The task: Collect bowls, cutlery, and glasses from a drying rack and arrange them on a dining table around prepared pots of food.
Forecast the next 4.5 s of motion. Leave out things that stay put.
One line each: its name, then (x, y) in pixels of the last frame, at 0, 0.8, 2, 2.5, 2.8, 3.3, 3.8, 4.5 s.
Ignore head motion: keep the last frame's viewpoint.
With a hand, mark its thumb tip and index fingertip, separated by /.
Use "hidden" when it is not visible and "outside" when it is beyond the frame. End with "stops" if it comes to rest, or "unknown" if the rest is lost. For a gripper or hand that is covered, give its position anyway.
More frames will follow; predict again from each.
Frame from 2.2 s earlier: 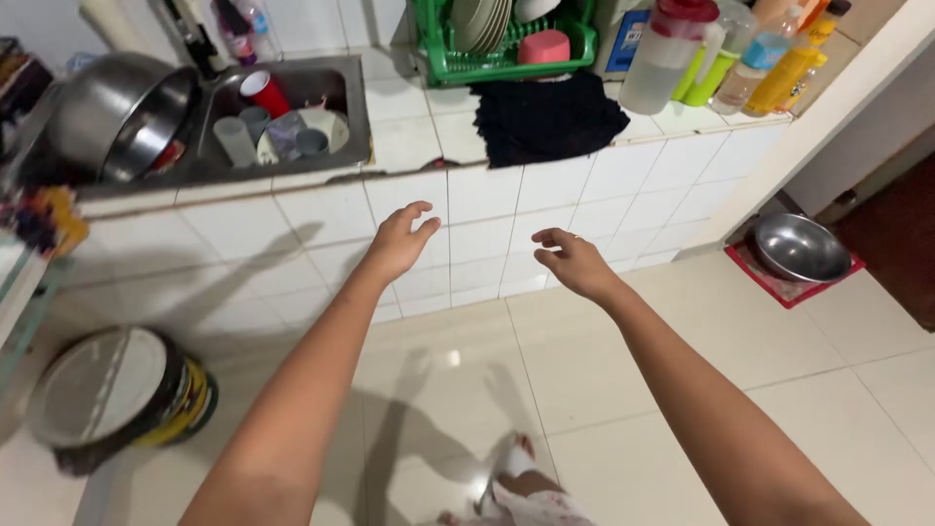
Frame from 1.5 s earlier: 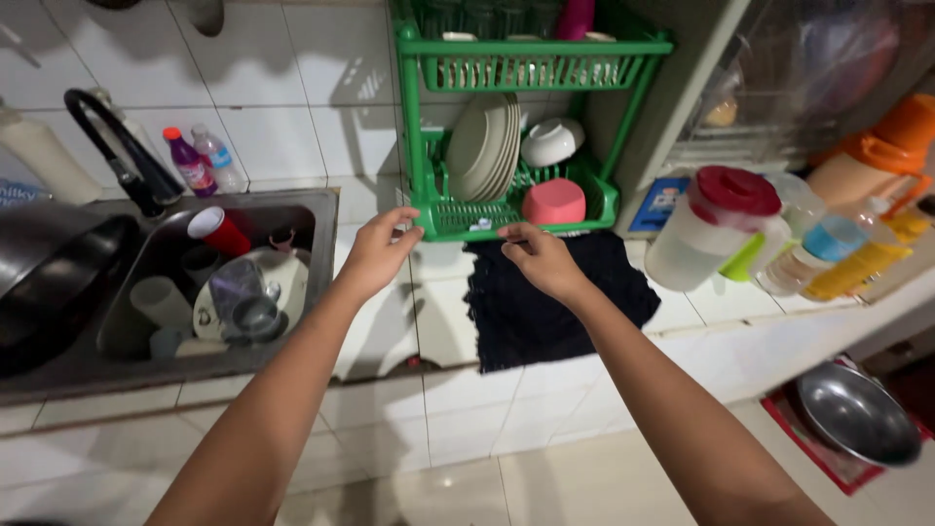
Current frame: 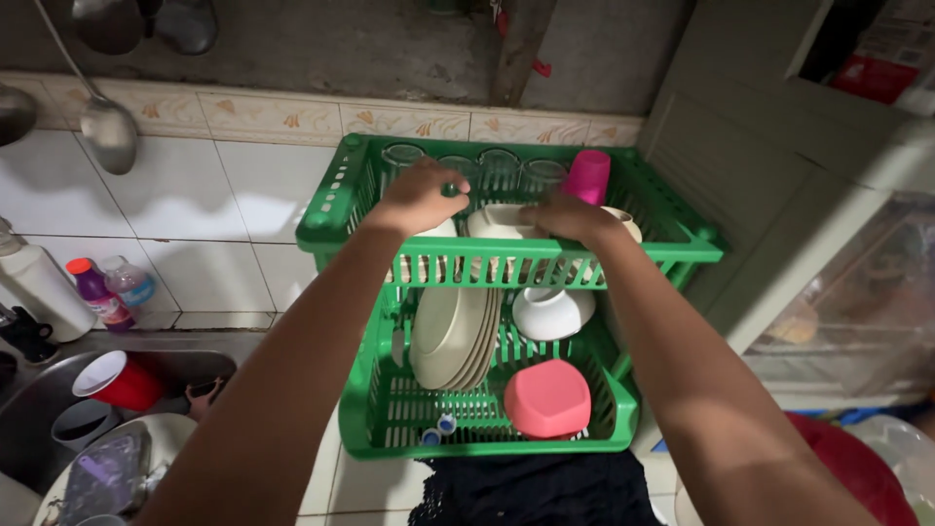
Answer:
pale yellow square bowl: (504, 229) (519, 220) (495, 210) (376, 330) (350, 381) (364, 427) outside outside
pale yellow square bowl: (504, 218) (519, 210) (470, 246) (380, 389) hidden hidden hidden hidden
left hand: (463, 203)/(462, 189) (461, 187)/(434, 188) (434, 171)/(466, 198) (343, 316)/(362, 292) (326, 359)/(339, 337) (337, 406)/(349, 389) (341, 373)/(341, 362) (377, 224)/(380, 234)
right hand: (522, 214)/(540, 232) (520, 199)/(527, 216) (482, 275)/(480, 232) (401, 398)/(392, 341) (388, 367)/(378, 364) (389, 415)/(389, 404) (383, 407)/(374, 393) (471, 197)/(452, 193)

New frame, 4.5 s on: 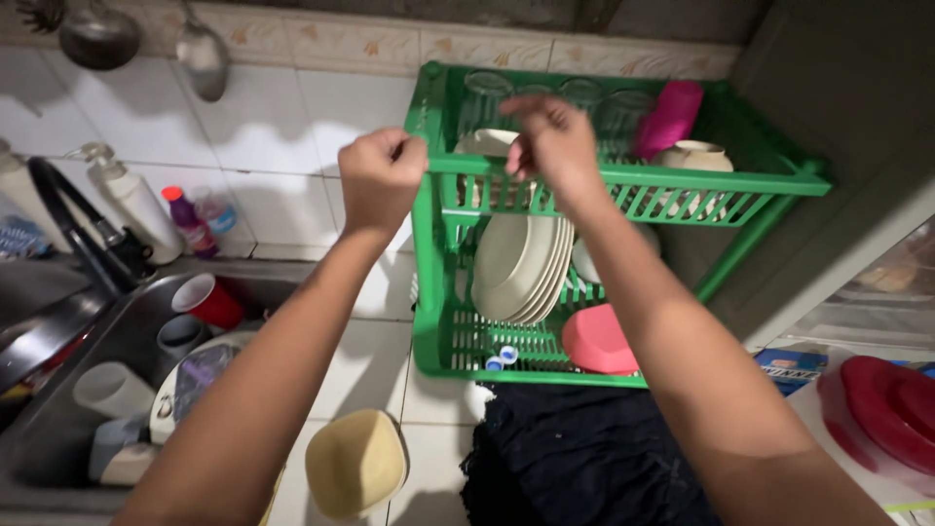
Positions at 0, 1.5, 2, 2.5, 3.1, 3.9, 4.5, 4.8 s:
pale yellow square bowl: (488, 149) (550, 7) (440, 172) (433, 283) (433, 313) (355, 431) stops
pale yellow square bowl: hidden (503, 71) (457, 239) (430, 337) hidden hidden hidden hidden
white ceramic bowl: (590, 259) (590, 259) (590, 259) (590, 259) (590, 259) (590, 259) (590, 259) (632, 252)
left hand: (415, 140)/(418, 152) (405, 31)/(436, 48) (377, 169)/(395, 180) (398, 289)/(405, 274) (402, 314)/(414, 299) (526, 287)/(530, 268) (584, 310)/(587, 302) (614, 290)/(630, 275)
right hand: (526, 115)/(504, 109) (503, 104)/(530, 14) (434, 245)/(395, 216) (454, 297)/(459, 266) (459, 332)/(457, 301) (583, 281)/(584, 269) (620, 303)/(613, 298) (620, 288)/(610, 277)

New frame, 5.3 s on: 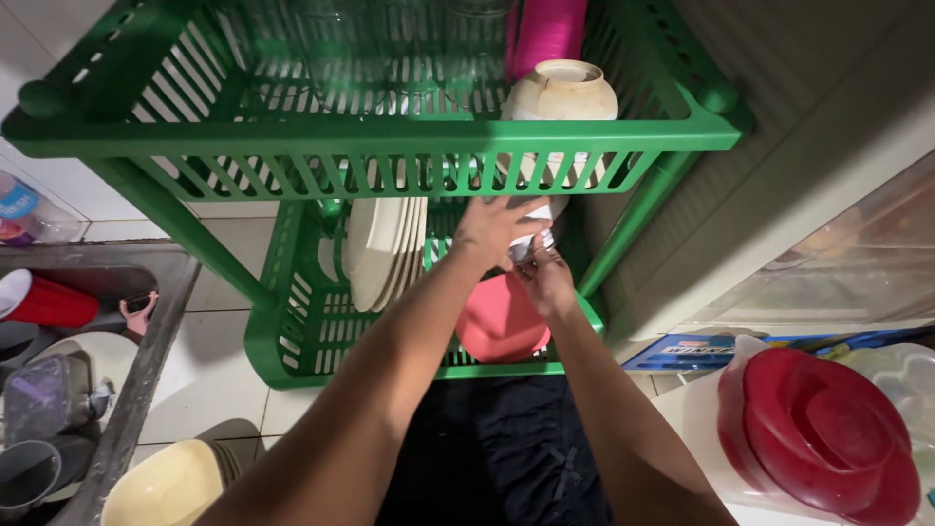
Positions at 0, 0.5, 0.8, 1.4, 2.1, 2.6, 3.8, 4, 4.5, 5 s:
pale yellow square bowl: (161, 488) (161, 488) (161, 488) (161, 488) (161, 488) (161, 488) (161, 488) (161, 488) (276, 330) (285, 305)
white ceramic bowl: (533, 219) (514, 197) (509, 198) (500, 192) (503, 170) hidden (481, 171) stops
small stainless steel bowl: (532, 251) (524, 252) (471, 307) (472, 308) (470, 285) (481, 215) (424, 158) stops
left hand: (504, 270)/(548, 222) (477, 255)/(516, 211) (514, 207)/(507, 167) (480, 219)/(508, 202) (508, 184)/(502, 153) (501, 169)/(504, 162) (400, 227)/(408, 221) (349, 262)/(357, 254) (291, 320)/(264, 292) (311, 316)/(299, 301)
right hand: (538, 237)/(532, 239) (553, 262)/(544, 258) (505, 278)/(493, 289) (539, 205)/(536, 201) (481, 247)/(499, 229) (491, 205)/(525, 170) (445, 240)/(449, 219) (401, 268)/(397, 258) (339, 310)/(361, 300) (354, 299)/(359, 292)

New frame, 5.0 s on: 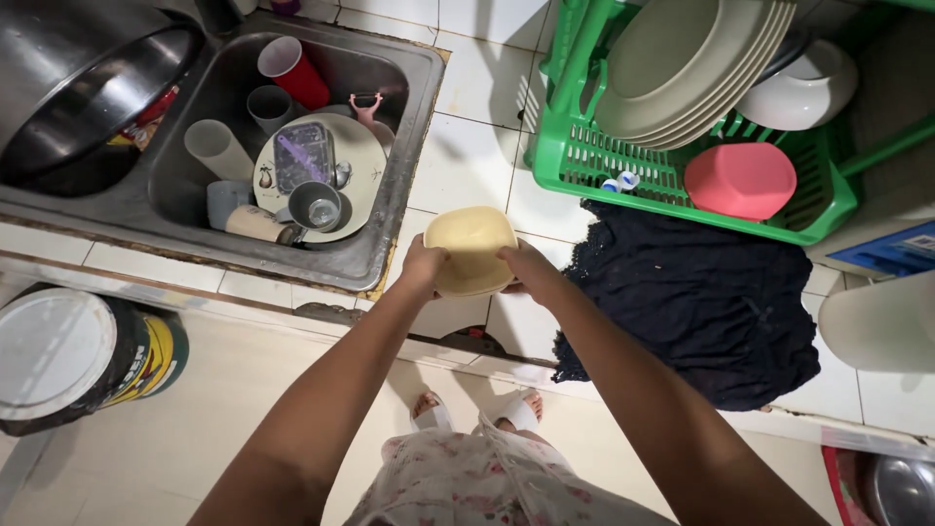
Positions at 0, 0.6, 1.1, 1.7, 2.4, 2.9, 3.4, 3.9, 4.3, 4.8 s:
pale yellow square bowl: (470, 248) (383, 281) outside outside outside hidden hidden hidden hidden hidden
left hand: (448, 254)/(433, 233) (372, 266)/(369, 238) (191, 519)/(151, 485) outside unknown
right hand: (498, 251)/(497, 242) (445, 259)/(437, 243) (280, 441)/(261, 429) outside outside unknown

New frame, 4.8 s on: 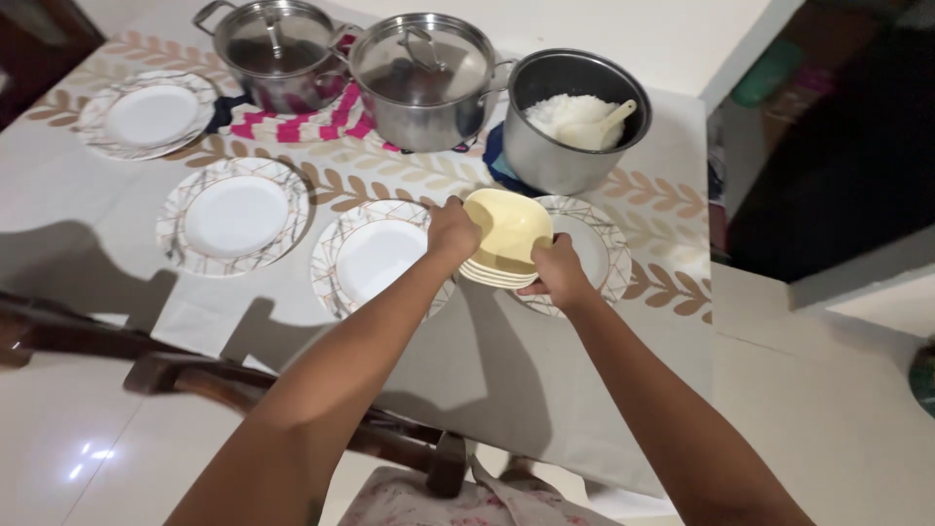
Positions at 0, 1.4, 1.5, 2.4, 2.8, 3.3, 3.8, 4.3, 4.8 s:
pale yellow square bowl: (505, 229) (478, 167) (467, 165) (410, 161) (395, 156) (358, 145) (355, 131) (333, 131) (315, 144)
pale yellow square bowl: (500, 273) (479, 201) (468, 201) (398, 193) (387, 190) (349, 179) (326, 155) (311, 153) (296, 165)
pale yellow square bowl: (497, 281) (477, 209) (468, 208) (401, 203) (390, 202) (438, 162) stops
pale yellow square bowl: (495, 286) (494, 213) (489, 213) (524, 173) stops
white plate with patterned rim: (148, 114) (148, 114) (148, 114) (148, 114) (148, 114) (148, 114) (148, 114) (206, 100) (210, 104)
left hand: (470, 223)/(458, 206) (444, 166)/(440, 157) (431, 164)/(428, 153) (383, 165)/(376, 142) (364, 155)/(362, 141) (326, 142)/(331, 134) (291, 108)/(299, 116) (277, 163)/(291, 140) (265, 153)/(279, 128)
right hand: (533, 249)/(534, 240) (505, 184)/(501, 176) (494, 184)/(489, 175) (430, 181)/(438, 172) (420, 174)/(433, 165) (381, 154)/(389, 147) (375, 152)/(390, 137) (357, 141)/(370, 126) (336, 152)/(356, 140)

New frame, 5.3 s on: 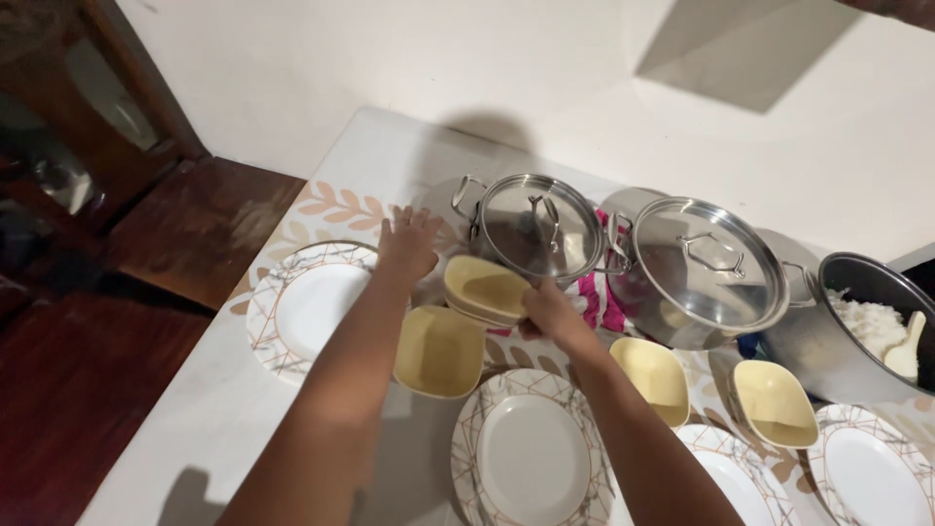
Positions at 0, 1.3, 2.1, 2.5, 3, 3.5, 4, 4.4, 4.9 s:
pale yellow square bowl: (486, 289) (463, 252) (552, 351) (543, 418) (524, 442) (532, 433) (623, 422) (736, 417) (839, 414)
pale yellow square bowl: (653, 380) (653, 380) (653, 380) (704, 418) (718, 478) (756, 490) stops
pale yellow square bowl: (774, 403) (774, 403) (774, 403) (774, 403) (774, 403) (774, 403) (868, 446) (846, 441) (799, 462)
white plate with patterned rim: (726, 485) (726, 485) (726, 485) (726, 485) (726, 485) outside outside stops
white plate with patterned rim: (874, 475) (874, 475) (874, 475) (874, 475) (874, 475) (874, 475) (874, 475) (874, 475) outside
left hand: (428, 255)/(437, 217) (412, 239)/(409, 223) (525, 329)/(524, 311) (549, 379)/(542, 361) (539, 401)/(533, 385) (553, 394)/(552, 379) (632, 381)/(615, 364) (740, 378)/(718, 371) (817, 376)/(793, 376)
right hand: (522, 294)/(524, 296) (486, 276)/(492, 272) (661, 387)/(650, 373) (673, 460)/(669, 441) (662, 492)/(660, 467) outside/(705, 503) (786, 460)/(813, 421) (825, 482)/(802, 461) outside/(872, 505)

